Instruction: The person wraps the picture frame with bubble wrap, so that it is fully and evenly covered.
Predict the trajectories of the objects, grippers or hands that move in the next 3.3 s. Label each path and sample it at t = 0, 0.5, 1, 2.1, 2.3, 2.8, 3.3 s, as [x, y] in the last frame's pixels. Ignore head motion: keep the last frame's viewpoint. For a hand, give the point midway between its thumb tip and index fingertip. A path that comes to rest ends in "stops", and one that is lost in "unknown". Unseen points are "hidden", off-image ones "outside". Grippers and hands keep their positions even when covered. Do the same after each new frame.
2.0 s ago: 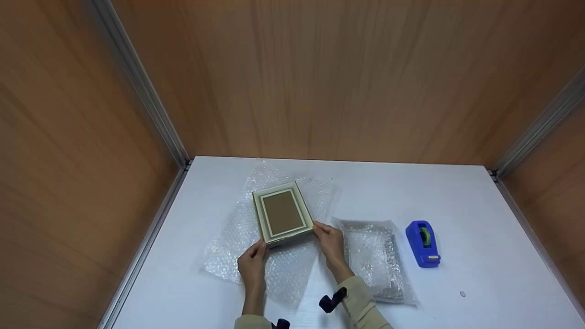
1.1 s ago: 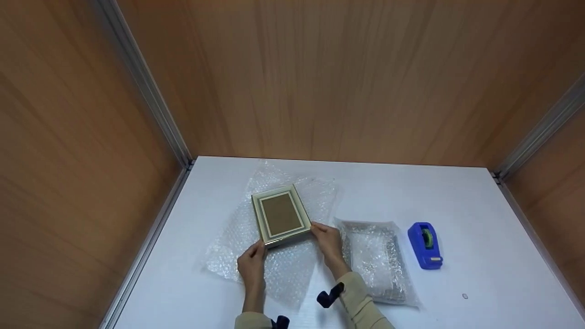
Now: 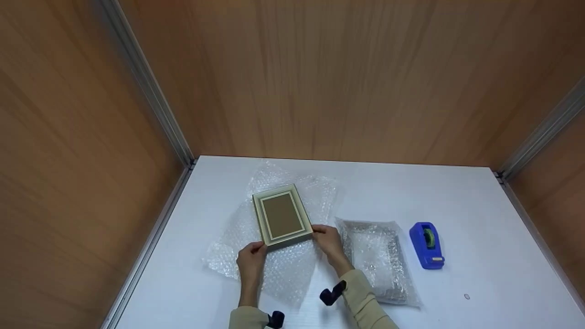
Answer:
right hand: [307, 230] [308, 231] [308, 230] [332, 193] [330, 193] [313, 196] [294, 200]

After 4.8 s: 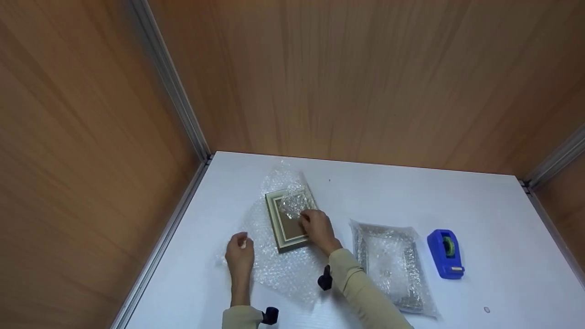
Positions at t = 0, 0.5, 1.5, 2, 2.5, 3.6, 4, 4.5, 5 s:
clear bubble wrap sheet: [282, 235] [280, 235] [293, 230] stops
left hand: [243, 238] [225, 245] [288, 216] [297, 218] [302, 221] [300, 230] stops
right hand: [296, 217] [296, 218] [298, 218] [299, 220] [302, 217] [303, 252] [304, 280] [306, 289] [308, 281]

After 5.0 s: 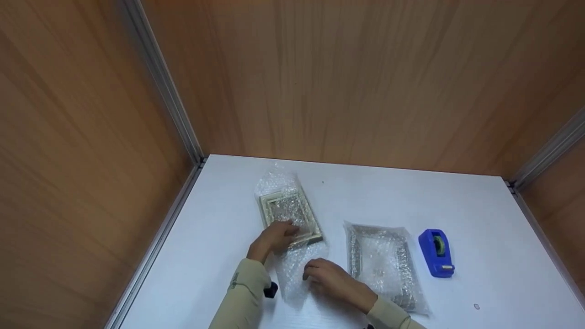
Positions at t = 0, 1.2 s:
clear bubble wrap sheet: [292, 232] [286, 220]
left hand: [293, 232] [279, 208]
right hand: [303, 282] [287, 222]

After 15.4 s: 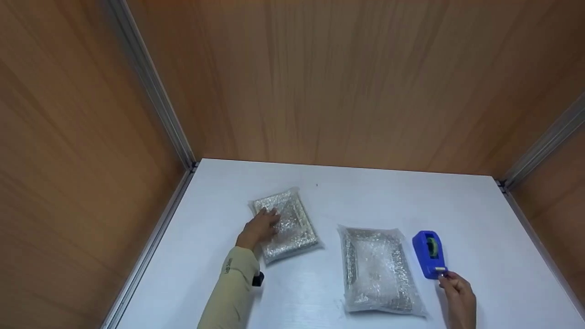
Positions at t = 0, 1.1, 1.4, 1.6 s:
piece of clear tape: [441, 275] [449, 271] [419, 245] [380, 232]
right hand: [437, 280] [448, 270] [417, 245] [377, 232]

